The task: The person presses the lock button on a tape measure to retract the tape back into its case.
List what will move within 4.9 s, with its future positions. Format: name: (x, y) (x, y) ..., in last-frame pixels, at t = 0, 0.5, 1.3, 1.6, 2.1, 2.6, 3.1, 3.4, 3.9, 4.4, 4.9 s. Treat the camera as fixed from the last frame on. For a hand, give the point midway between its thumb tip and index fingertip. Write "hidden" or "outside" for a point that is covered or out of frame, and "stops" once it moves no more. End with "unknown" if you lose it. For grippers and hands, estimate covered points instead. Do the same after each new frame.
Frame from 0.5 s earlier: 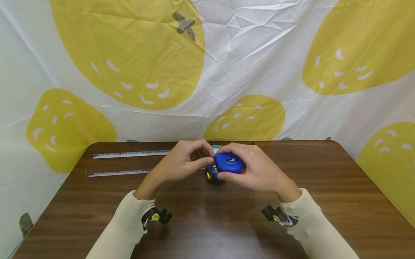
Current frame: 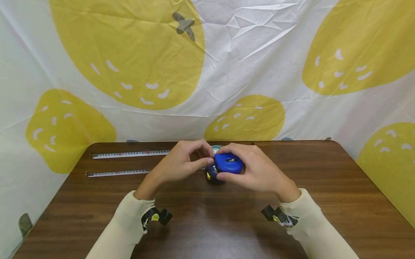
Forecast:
bright blue tape measure: (228, 163) (228, 163) (228, 163) (228, 163) (231, 164) (240, 163) (246, 168) (250, 172) (256, 178) (256, 184) (260, 190)

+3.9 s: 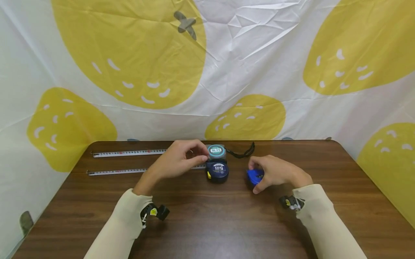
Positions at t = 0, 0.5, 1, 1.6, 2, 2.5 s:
bright blue tape measure: (256, 178) (257, 183) (260, 189) stops
left hand: (210, 156) (210, 155) (208, 155) (206, 158) (201, 159) (183, 158)
right hand: (252, 179) (253, 183) (255, 187) (251, 180) (235, 165) (226, 164)

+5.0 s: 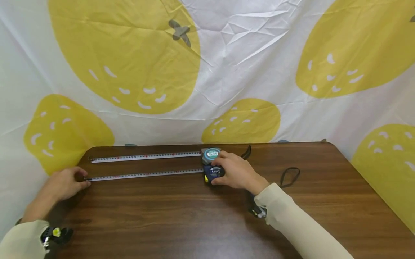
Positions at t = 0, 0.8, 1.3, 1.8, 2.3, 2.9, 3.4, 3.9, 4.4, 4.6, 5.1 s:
navy 5m tape measure with yellow button: (214, 174) (220, 176) (224, 178) (226, 180) (226, 180) (226, 180) (226, 180) (229, 177) (238, 173) (243, 172) (256, 167)
left hand: (96, 176) (102, 176) (107, 177) (109, 177) (108, 178) (108, 178) (108, 178) (111, 178) (117, 175) (120, 174) (128, 169)
right hand: (214, 172) (219, 173) (224, 177) (225, 180) (227, 180) (225, 180) (226, 179) (229, 176) (236, 172) (240, 170) (252, 167)

